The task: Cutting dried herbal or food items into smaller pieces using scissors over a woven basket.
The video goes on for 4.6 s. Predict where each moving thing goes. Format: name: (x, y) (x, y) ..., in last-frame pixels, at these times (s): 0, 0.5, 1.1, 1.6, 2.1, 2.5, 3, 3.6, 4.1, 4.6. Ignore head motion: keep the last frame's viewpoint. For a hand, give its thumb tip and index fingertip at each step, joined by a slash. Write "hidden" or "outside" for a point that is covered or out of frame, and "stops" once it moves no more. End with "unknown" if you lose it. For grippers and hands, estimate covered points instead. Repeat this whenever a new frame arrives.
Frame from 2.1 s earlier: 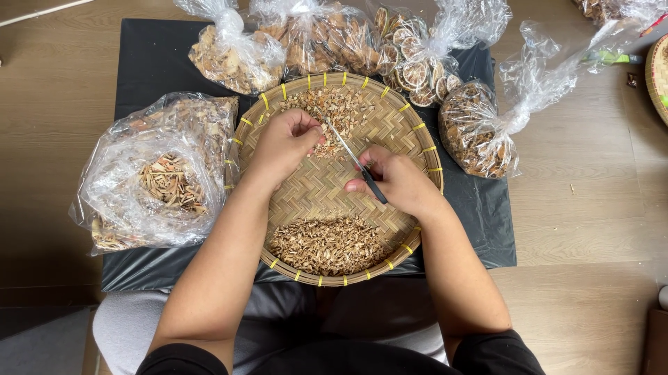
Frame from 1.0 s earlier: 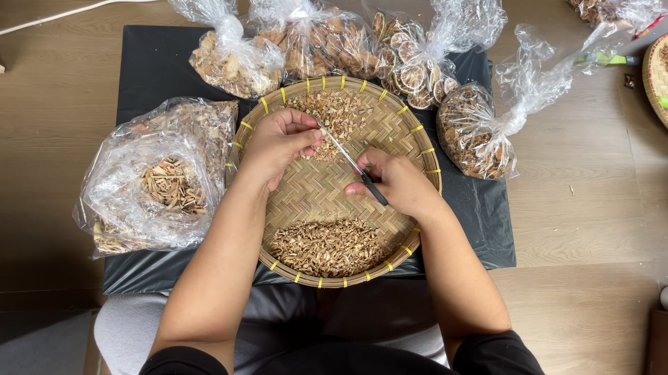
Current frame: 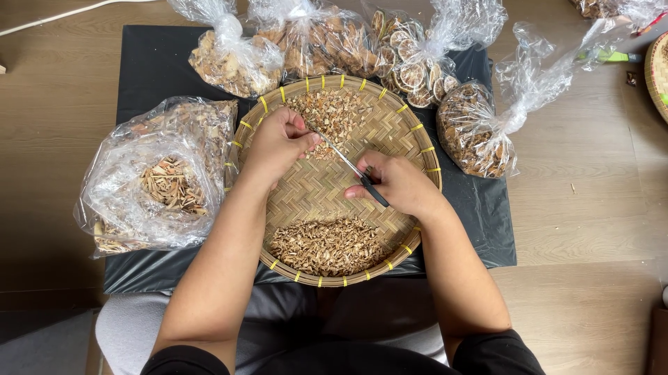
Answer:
black-handled scissors: (357, 172) (358, 166) (356, 169) (357, 171) (385, 143) (423, 203) (420, 201) stops
pale dried herb slice: hidden hidden hidden hidden hidden hidden hidden hidden (159, 193) (252, 192)
left hand: (312, 138)/(300, 128) (315, 131)/(313, 124) (319, 131)/(317, 128) (317, 137)/(316, 133) (308, 139)/(315, 123) (246, 191)/(241, 177) (181, 199)/(182, 180) (182, 196)/(177, 185) (171, 199)/(153, 194) (257, 203)/(255, 189)
right hand: (346, 195)/(360, 178) (347, 192)/(362, 172) (347, 193)/(356, 175) (349, 193)/(359, 178) (379, 164)/(395, 141) (397, 229)/(431, 192) (404, 226)/(427, 188) (403, 225)/(425, 189) (403, 225)/(425, 189) (397, 222)/(426, 189)

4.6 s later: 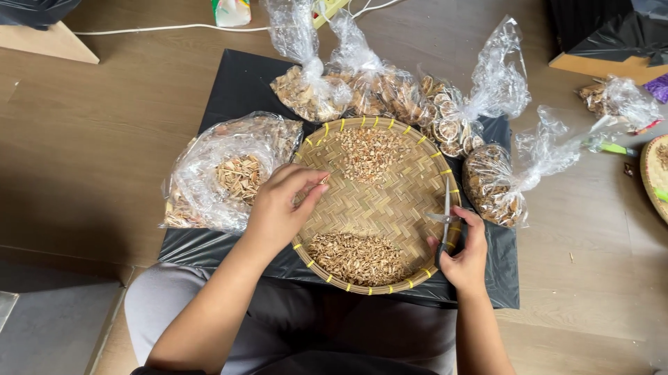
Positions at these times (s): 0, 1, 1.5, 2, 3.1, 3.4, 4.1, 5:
black-handled scissors: (446, 220) (449, 217) (424, 172) (398, 172) (396, 176) stops
pale dried herb slice: (324, 179) (386, 154) (383, 148) (378, 148) (373, 150) (373, 149) (375, 149) (374, 156)
left hand: (324, 189)/(328, 177) (380, 160)/(383, 153) (378, 154)/(380, 147) (379, 153)/(376, 146) (373, 156)/(371, 150) (373, 153)/(370, 147) (372, 153)/(370, 148) (373, 160)/(371, 156)
right hand: (426, 238)/(457, 211) (429, 233)/(460, 207) (408, 189)/(425, 171) (387, 191)/(399, 175) (387, 193)/(398, 183) (387, 192)/(400, 182) (386, 196)/(400, 184) (382, 197)/(396, 186)

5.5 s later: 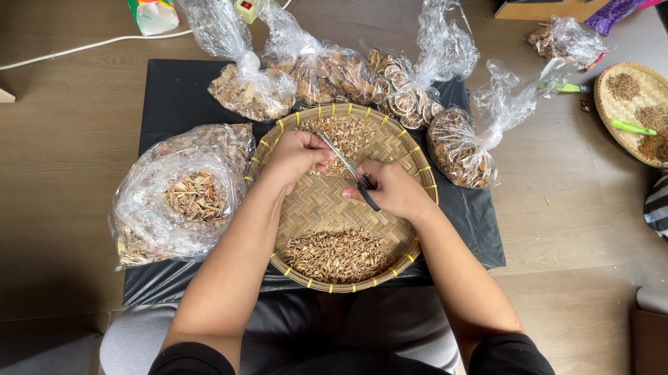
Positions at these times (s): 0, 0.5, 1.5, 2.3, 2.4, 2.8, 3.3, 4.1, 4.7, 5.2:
black-handled scissors: (355, 174) (418, 222) (431, 248) (422, 229) (421, 224) (417, 217) (362, 195) (347, 214) stops
pale dried herb slice: (331, 152) (327, 158) (293, 236) (293, 226) (292, 226) (293, 227) (297, 227) (301, 206) (296, 197) (305, 200)
left hand: (330, 156)/(329, 152) (325, 168)/(324, 162) (290, 240)/(293, 239) (291, 229)/(290, 231) (291, 227)/(290, 230) (292, 229)/(291, 230) (294, 231)/(296, 230) (303, 211)/(303, 205) (297, 203)/(294, 200) (304, 206)/(301, 201)
right hand: (344, 194)/(358, 184) (391, 236)/(409, 204) (408, 262)/(432, 230) (405, 247)/(427, 215) (403, 245)/(425, 211) (403, 246)/(421, 207) (359, 229)/(368, 193) (344, 245)/(350, 208) (338, 243)/(346, 205) (343, 246)/(348, 208)

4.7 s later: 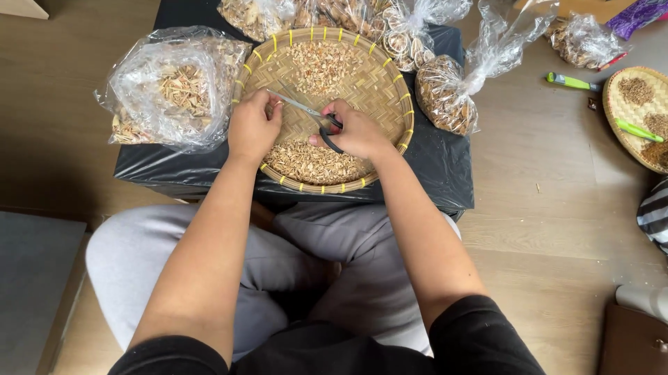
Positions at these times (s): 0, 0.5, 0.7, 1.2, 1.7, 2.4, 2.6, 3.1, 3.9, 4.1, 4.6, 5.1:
black-handled scissors: (319, 118) (321, 118) (324, 118) (325, 115) (324, 120) (332, 93) (328, 90) (328, 97) (332, 95) (330, 98) stops
pale dried herb slice: (280, 102) (287, 106) (298, 103) (307, 108) (306, 110) (309, 74) (313, 71) (310, 81) stops
left hand: (280, 109)/(277, 105) (286, 112)/(283, 106) (297, 108)/(294, 102) (306, 109)/(304, 103) (308, 110)/(304, 108) (308, 78)/(307, 70) (313, 72)/(310, 68) (312, 83)/(310, 80) (310, 78)/(309, 74) stops
right hand: (310, 145)/(325, 120) (313, 146)/(326, 119) (314, 146)/(328, 120) (314, 140)/(330, 125) (316, 140)/(329, 131) (320, 125)/(339, 99) (318, 116)/(337, 97) (318, 117)/(333, 108) (319, 116)/(338, 107) (317, 120)/(334, 109) (315, 118)/(332, 111) (317, 114)/(331, 115)

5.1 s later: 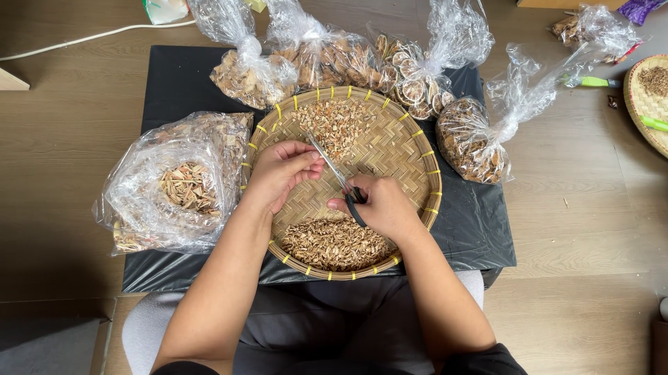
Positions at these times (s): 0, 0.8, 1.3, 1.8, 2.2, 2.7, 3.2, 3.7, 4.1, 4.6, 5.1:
black-handled scissors: (342, 182) (342, 184) (342, 185) (342, 183) (342, 181) (344, 185) (345, 189) (345, 189) (346, 190) (348, 184) (382, 156)
left hand: (317, 154)/(317, 151) (317, 156)/(316, 152) (318, 156)/(315, 154) (315, 154)/(313, 148) (315, 155)/(312, 149) (316, 156)/(310, 150) (316, 158)/(308, 154) (316, 161)/(309, 152) (316, 163)/(307, 153) (311, 160)/(306, 153) (332, 137)/(343, 125)
right hand: (331, 201)/(346, 195) (328, 206)/(348, 192) (329, 204)/(347, 200) (329, 199)/(347, 194) (326, 206)/(347, 191) (329, 205)/(348, 196) (331, 204)/(350, 204) (330, 209)/(349, 200) (330, 207)/(351, 205) (335, 200)/(350, 195) (362, 176)/(375, 161)

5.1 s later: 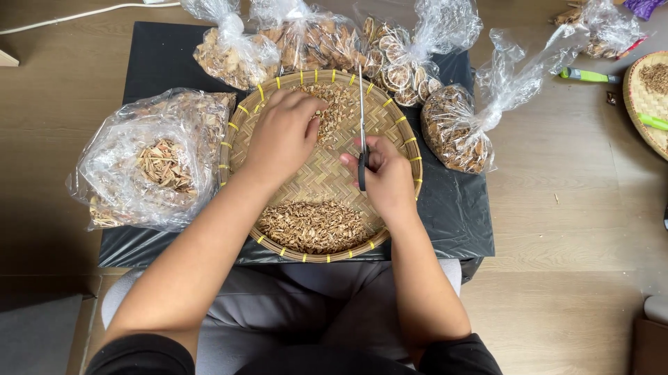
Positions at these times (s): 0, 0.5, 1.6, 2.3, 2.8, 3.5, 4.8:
black-handled scissors: (362, 141) (383, 138) (376, 135) (347, 152) (347, 152) (350, 152) (341, 163)
left hand: (313, 121)/(325, 108) (337, 77)/(341, 76) (326, 63)/(340, 61) (149, 183)/(144, 167) (173, 199)/(160, 183) (153, 188)/(149, 185) (313, 143)/(314, 134)
right hand: (341, 161)/(356, 146) (363, 155)/(375, 144) (358, 159)/(377, 143) (335, 178)/(359, 153) (339, 180)/(362, 158) (341, 180)/(363, 160) (331, 192)/(351, 169)

